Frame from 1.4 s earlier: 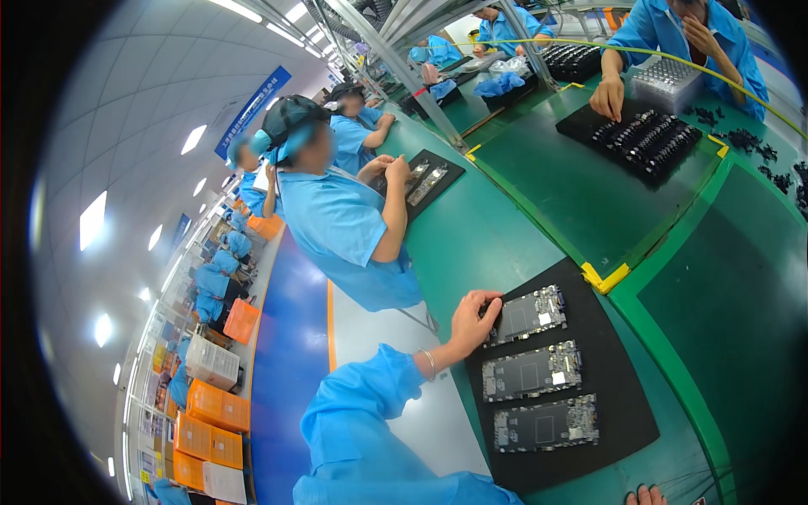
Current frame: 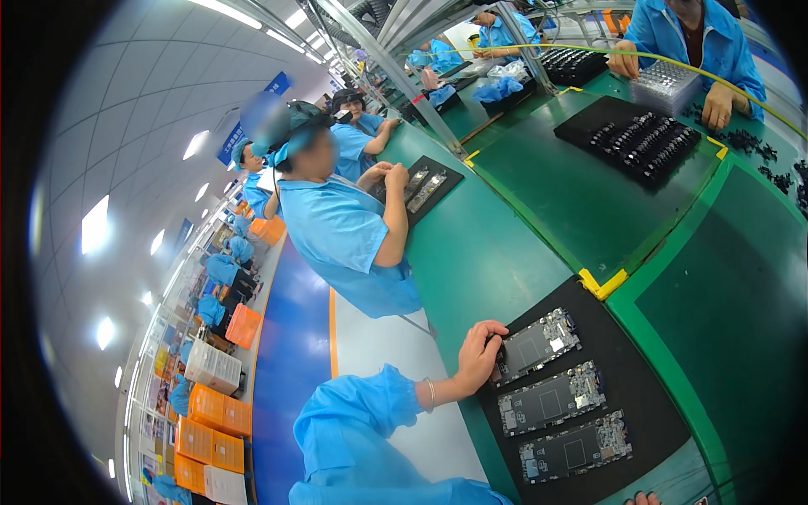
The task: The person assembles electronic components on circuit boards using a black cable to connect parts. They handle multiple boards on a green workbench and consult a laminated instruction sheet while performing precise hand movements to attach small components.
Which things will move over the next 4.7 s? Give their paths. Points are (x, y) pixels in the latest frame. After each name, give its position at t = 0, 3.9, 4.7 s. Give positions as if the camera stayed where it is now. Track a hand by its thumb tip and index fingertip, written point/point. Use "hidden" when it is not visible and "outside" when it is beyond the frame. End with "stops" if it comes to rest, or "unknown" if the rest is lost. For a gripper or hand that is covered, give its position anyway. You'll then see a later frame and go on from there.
black foam tray: (574, 404) (635, 469) (632, 482)
phone circuit board: (537, 345) (617, 458) (619, 447)
left hand: (499, 339)/(502, 333) (636, 423)/(642, 420) (492, 482)/(517, 501)

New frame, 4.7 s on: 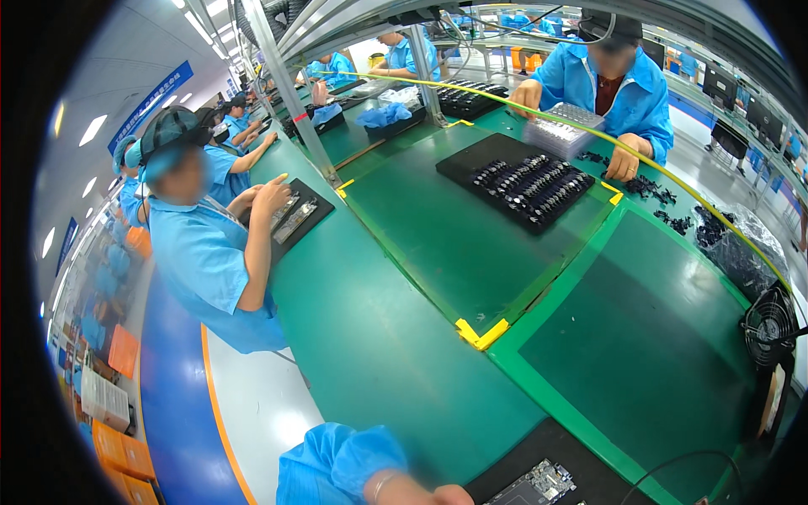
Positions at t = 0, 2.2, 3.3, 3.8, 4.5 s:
phone circuit board: (530, 489) (514, 504) outside outside outside
left hand: outside (530, 496)/(554, 469) outside outside (547, 489)/(573, 464)

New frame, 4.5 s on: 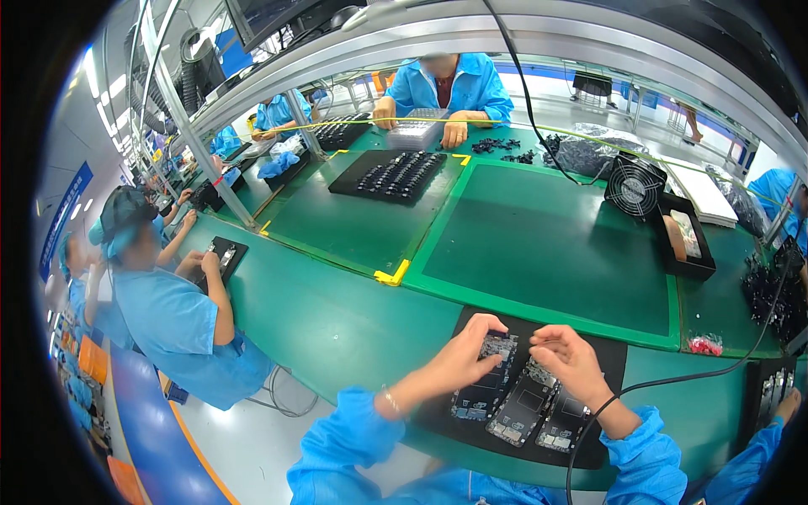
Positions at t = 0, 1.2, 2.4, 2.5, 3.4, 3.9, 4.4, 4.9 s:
phone circuit board: (524, 401) (539, 336) (539, 367) (533, 384) (526, 388) stops
phone circuit board: (567, 414) (567, 414) (567, 414) (567, 414) (564, 367) (543, 328) (548, 326) (550, 328)
left hand: (500, 361)/(503, 330) (533, 338)/(534, 309) (544, 355)/(540, 314) (543, 365)/(543, 332) (565, 352)/(561, 324) (540, 332)/(541, 305) (537, 331)/(548, 314) (535, 334)/(548, 318)
right hand: (536, 353)/(538, 335) (563, 325)/(560, 314) (568, 343)/(575, 317) (597, 348)/(599, 332) (611, 328)/(599, 323) (561, 325)/(563, 311) (556, 324)/(564, 315) (557, 329)/(565, 320)

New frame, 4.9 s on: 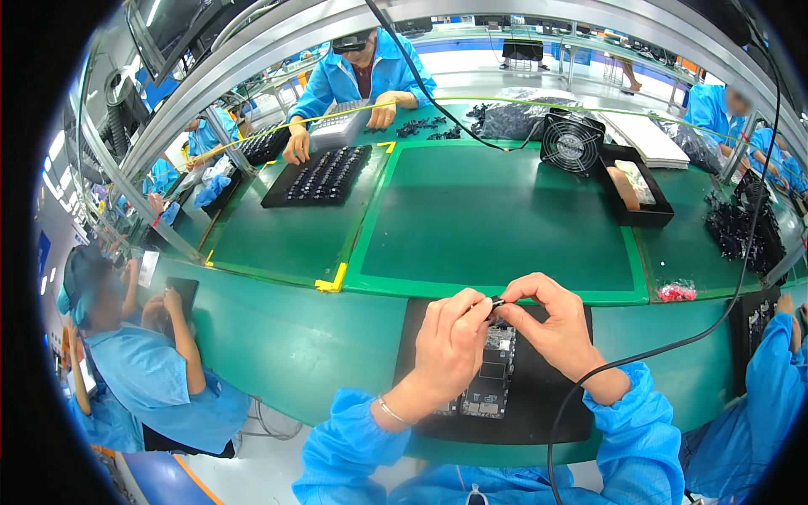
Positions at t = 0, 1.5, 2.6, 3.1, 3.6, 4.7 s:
phone circuit board: (438, 379) (438, 379) (438, 379) (438, 379) (438, 379) (422, 379)
phone circuit board: (490, 372) (490, 372) (487, 373) (471, 383) (472, 386) (485, 376)
phone circuit board: (495, 311) (535, 385) (546, 385) stops
left hand: (482, 318)/(488, 302) (541, 370)/(542, 340) (493, 358)/(504, 322) (468, 374)/(471, 339) (468, 376)/(473, 342) (422, 367)/(422, 330)
right hand: (503, 310)/(509, 300) (560, 343)/(558, 340) (545, 323)/(541, 323) (495, 343)/(491, 347) (491, 346)/(490, 346) (445, 334)/(443, 338)

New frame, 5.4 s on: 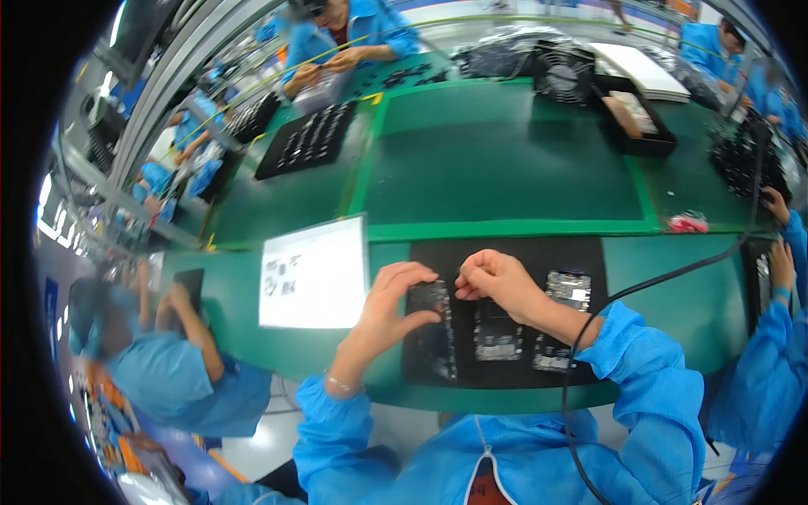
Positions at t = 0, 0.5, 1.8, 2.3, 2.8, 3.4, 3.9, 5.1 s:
black foam tray: (505, 313) (516, 312) (707, 292) stops
phone circuit board: (432, 328) (450, 319) (691, 296) stops
phone circuit board: (497, 318) (496, 310) (715, 287) stops
phone circuit board: (562, 321) (564, 321) (740, 290) stops
black foam tray: (186, 298) (186, 298) (186, 298) (186, 298) (186, 298) (276, 304) (306, 316) (530, 315)
phone circuit board: hidden hidden (189, 293) (189, 293) (189, 293) (211, 309) (235, 318) (457, 341)
phone circuit board: hidden hidden (200, 299) (200, 299) (200, 299) (228, 315) (258, 328) (519, 338)
phone circuit board: hidden hidden (212, 309) (212, 309) (212, 309) (255, 326) (302, 339) (587, 318)
laminated instruction sheet: (313, 274) (313, 274) (313, 274) (313, 274) (313, 274) (360, 298) (336, 238) (328, 231)
left hand: (432, 318)/(430, 278) (436, 302)/(426, 255) (558, 310)/(565, 298) (577, 304)/(580, 293) (313, 349)/(291, 343) (280, 355)/(284, 354) (322, 369)/(316, 366) (466, 315)/(459, 278)
right hand: (463, 269)/(460, 272) (686, 226)/(690, 224) (502, 298)/(488, 276) (463, 420)/(441, 416) (446, 267)/(450, 257) (467, 252)/(467, 258) (450, 182)/(446, 190) (508, 308)/(505, 287)

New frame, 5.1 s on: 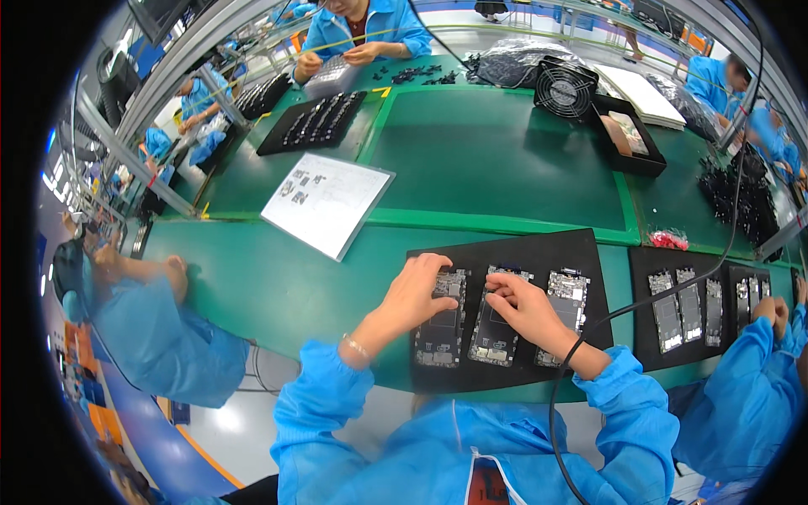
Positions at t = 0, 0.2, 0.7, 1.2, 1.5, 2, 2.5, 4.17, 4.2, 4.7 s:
phone circuit board: (441, 318) (448, 317) (469, 334) (469, 341) (471, 324) (441, 310) stops
phone circuit board: (497, 319) (497, 319) (497, 319) (497, 319) (497, 319) (504, 317) (518, 339) (500, 305) stops
phone circuit board: (563, 316) (563, 316) (563, 316) (563, 316) (563, 316) (563, 316) (563, 316) (569, 321) (570, 322) (570, 334)
left hand: (449, 301)/(448, 265) (450, 309)/(444, 275) (462, 340)/(461, 323) (458, 349)/(466, 335) (465, 329)/(467, 307) (511, 295)/(515, 258) (505, 343)/(517, 318) (559, 327)/(577, 296) (558, 330)/(577, 301) (557, 341)/(575, 318)
right hand: (491, 298)/(490, 279) (483, 291)/(478, 278) (481, 330)/(482, 317) (484, 338)/(486, 327) (489, 322)/(492, 306) (551, 293)/(553, 282) (535, 331)/(537, 319) (595, 316)/(595, 304) (595, 321)/(596, 309) (591, 330)/(595, 325)

